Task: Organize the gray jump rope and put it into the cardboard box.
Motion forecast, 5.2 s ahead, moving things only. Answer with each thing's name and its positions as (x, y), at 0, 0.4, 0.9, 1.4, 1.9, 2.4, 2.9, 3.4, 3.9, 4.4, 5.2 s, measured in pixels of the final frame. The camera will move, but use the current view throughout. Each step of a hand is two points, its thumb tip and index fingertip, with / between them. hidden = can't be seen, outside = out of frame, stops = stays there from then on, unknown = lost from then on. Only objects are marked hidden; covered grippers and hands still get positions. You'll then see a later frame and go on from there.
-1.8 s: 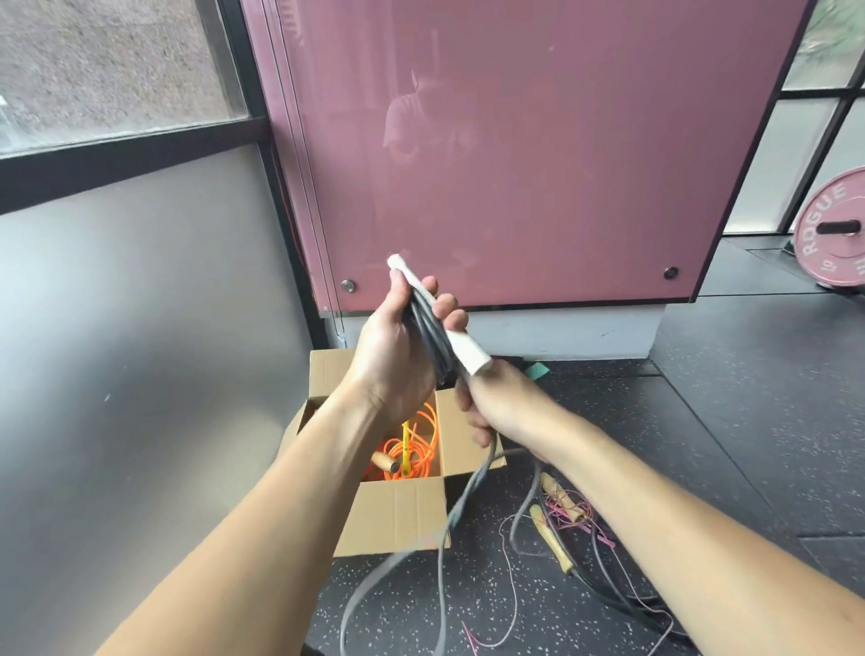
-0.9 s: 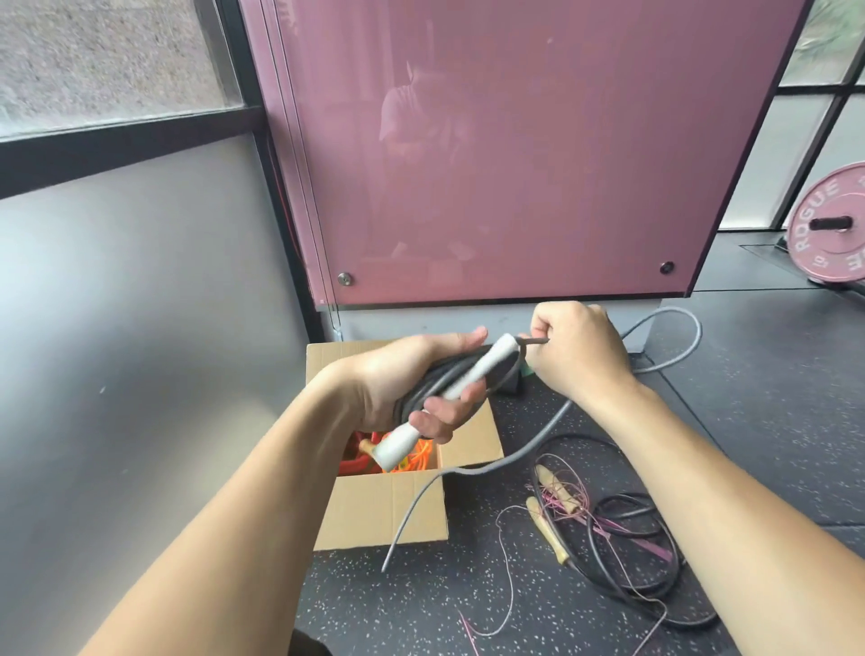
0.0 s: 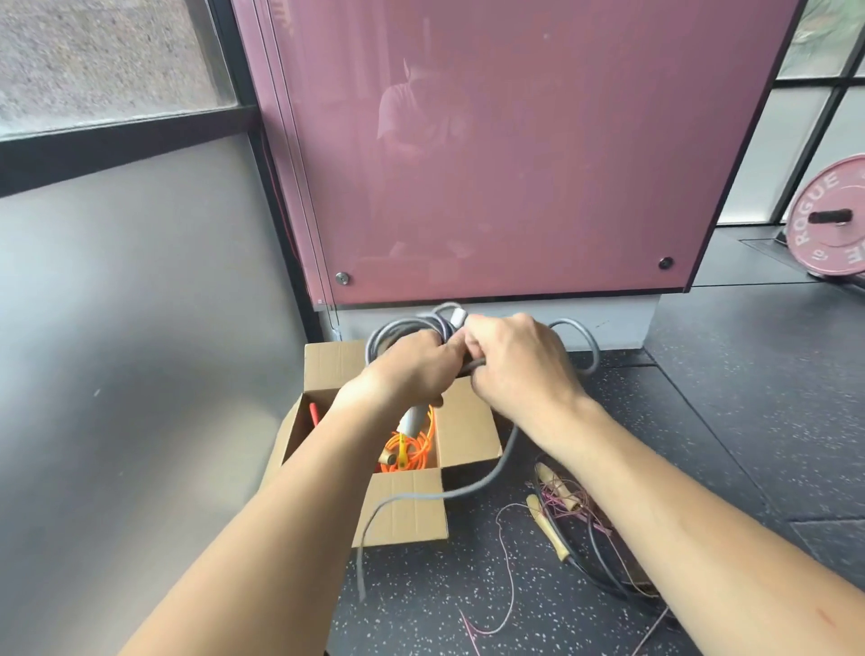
gray jump rope with white handle: (412, 329) (422, 399) (436, 322) (314, 306) (448, 389) (390, 305) (427, 394) (461, 364) (474, 348) (472, 367) (466, 315)
left hand: (467, 324)/(448, 370) (482, 363)/(444, 408) (409, 247)/(428, 293) (369, 296)/(362, 334) (490, 332)/(476, 399) (345, 238)/(390, 270) (456, 320)/(456, 401) (483, 396)/(465, 404) (471, 319)/(467, 328) (471, 340)/(468, 342) (463, 297)/(457, 308)
right hand: (492, 353)/(475, 351) (524, 324)/(560, 331) (443, 374)/(478, 408) (413, 388)/(418, 384) (489, 310)/(523, 330) (440, 397)/(446, 429) (458, 351)/(459, 345) (493, 320)/(456, 353) (500, 320)/(490, 331) (483, 355)/(469, 363) (479, 321)/(492, 286)

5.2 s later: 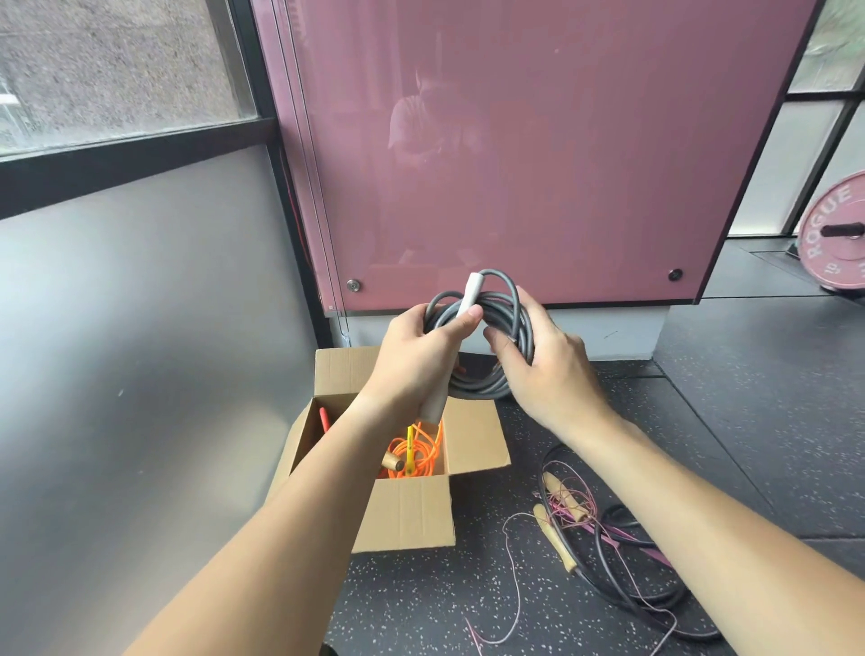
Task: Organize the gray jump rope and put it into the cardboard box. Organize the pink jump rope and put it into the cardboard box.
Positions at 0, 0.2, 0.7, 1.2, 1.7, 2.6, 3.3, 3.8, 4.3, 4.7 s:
gray jump rope with white handle: (478, 325) (478, 319) (471, 322) (505, 336) (488, 318) (487, 338) (469, 349) (456, 391) (410, 423) (408, 456)
left hand: (476, 306)/(469, 318) (476, 298)/(469, 309) (458, 290)/(448, 298) (513, 315)/(480, 324) (493, 307)/(456, 313) (489, 316)/(455, 320) (468, 320)/(443, 322) (453, 355)/(438, 362) (406, 408)/(407, 403) (412, 448)/(421, 441)
right hand: (491, 330)/(504, 297) (497, 315)/(528, 283) (554, 277)/(542, 294) (560, 313)/(556, 311) (544, 318)/(551, 284) (545, 279)/(537, 273) (505, 306)/(485, 307) (460, 353)/(458, 358) (427, 414)/(417, 395) (417, 445)/(422, 442)

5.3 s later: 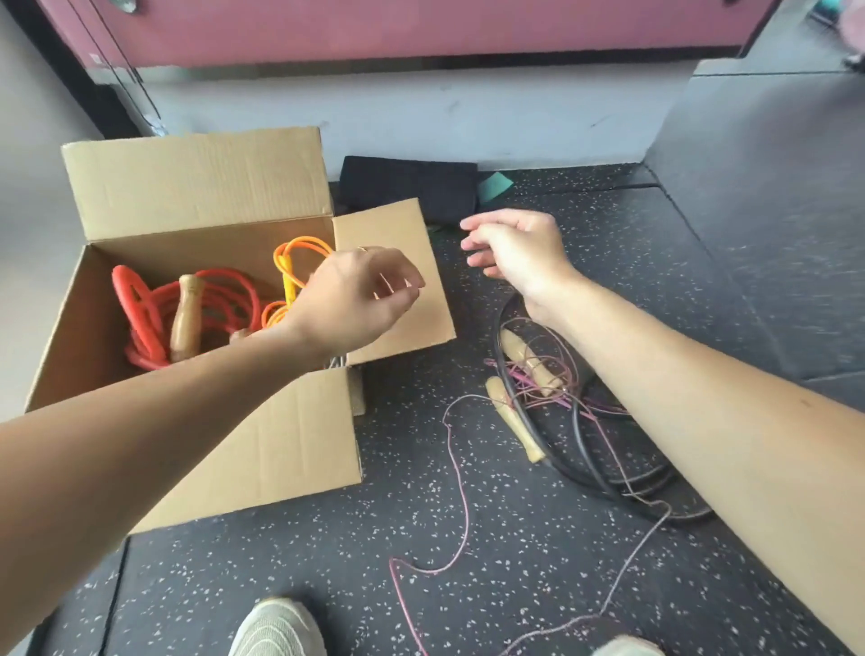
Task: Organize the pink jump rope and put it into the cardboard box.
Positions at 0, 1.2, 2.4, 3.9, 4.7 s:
pink jump rope: (543, 388) (564, 382) hidden hidden hidden
black jump rope with wooden handles: (601, 440) (685, 400) outside stops
left hand: (420, 297)/(428, 298) (507, 411)/(513, 397) unknown
right hand: (489, 249)/(467, 239) (619, 345)/(619, 343) unknown

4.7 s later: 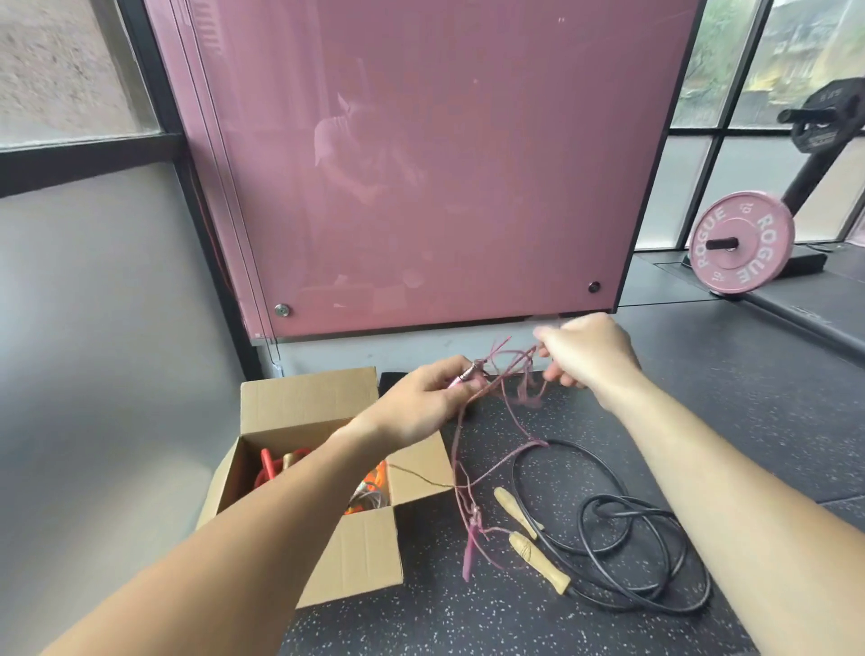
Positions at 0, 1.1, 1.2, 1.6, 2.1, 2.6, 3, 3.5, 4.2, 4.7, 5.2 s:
pink jump rope: (487, 413) (504, 413) (478, 449) (432, 464) (492, 441) (471, 483) (464, 481) (470, 459) (462, 456) (491, 467) (456, 434)
left hand: (473, 385)/(472, 397) (383, 299)/(394, 332) (390, 297)/(400, 339) (440, 345)/(432, 360) (403, 294)/(406, 322) (351, 258)/(346, 231) (396, 342)/(413, 320) (439, 317)/(454, 339) (321, 284)/(335, 286) (438, 405)/(435, 438) (434, 360)/(437, 382)
right hand: (546, 332)/(546, 362) (525, 405)/(541, 424) (528, 419)/(528, 416) (436, 362)/(413, 361) (472, 314)/(472, 363) (420, 425)/(433, 442) (422, 393)/(448, 412) (469, 368)/(468, 381) (518, 436)/(551, 454) (534, 419)/(513, 411) (430, 339)/(416, 335)

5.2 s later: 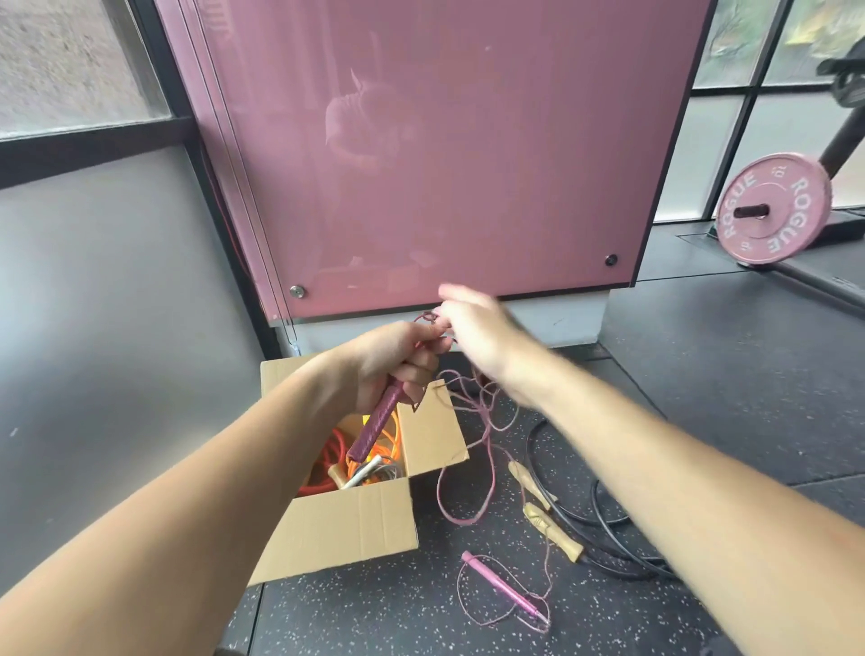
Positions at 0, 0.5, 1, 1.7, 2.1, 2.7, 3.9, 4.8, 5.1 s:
pink jump rope: (462, 402) (464, 384) (408, 371) (473, 362) (441, 348) (446, 371) (463, 352) (460, 358) (448, 353)
left hand: (441, 330)/(443, 351) (459, 294)/(462, 330) (325, 221)/(358, 238) (469, 294)/(441, 334) (376, 227)/(415, 227) (432, 304)/(423, 331) (441, 314)/(432, 329) (441, 318)/(423, 332) (436, 314)/(420, 326)
right hand: (435, 308)/(421, 306) (472, 283)/(485, 326) (399, 400)/(434, 424) (522, 313)/(536, 332) (441, 379)/(459, 379) (450, 357)/(444, 348) (492, 284)/(476, 325) (489, 300)/(477, 294) (449, 352)/(455, 350)

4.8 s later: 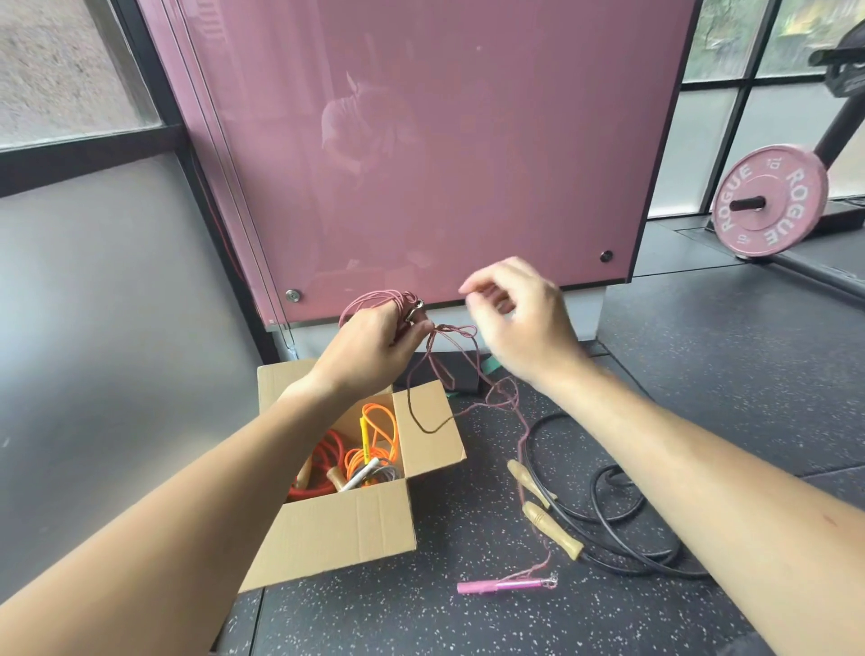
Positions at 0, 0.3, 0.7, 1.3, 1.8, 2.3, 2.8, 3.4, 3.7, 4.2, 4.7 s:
pink jump rope: (449, 358) (436, 354) (398, 332) (432, 372) (467, 359) (449, 363) (433, 356) (435, 371) (442, 367) (437, 347) (434, 347)
left hand: (428, 319)/(411, 333) (423, 315)/(407, 327) (351, 271)/(337, 303) (423, 313)/(414, 326) (442, 318)/(429, 324) (407, 300)/(400, 308) (426, 313)/(415, 323) (437, 323)/(431, 330) (448, 324)/(443, 333) (419, 301)/(411, 322) (386, 279)/(387, 313)
right hand: (476, 299)/(463, 294) (437, 352)/(443, 351) (522, 431)/(516, 426) (447, 333)/(433, 331) (485, 276)/(485, 313) (482, 307)/(477, 304) (482, 322)/(470, 312) (467, 347)/(451, 332) (483, 346)/(461, 338) (492, 319)/(513, 322) (562, 304)/(551, 339)

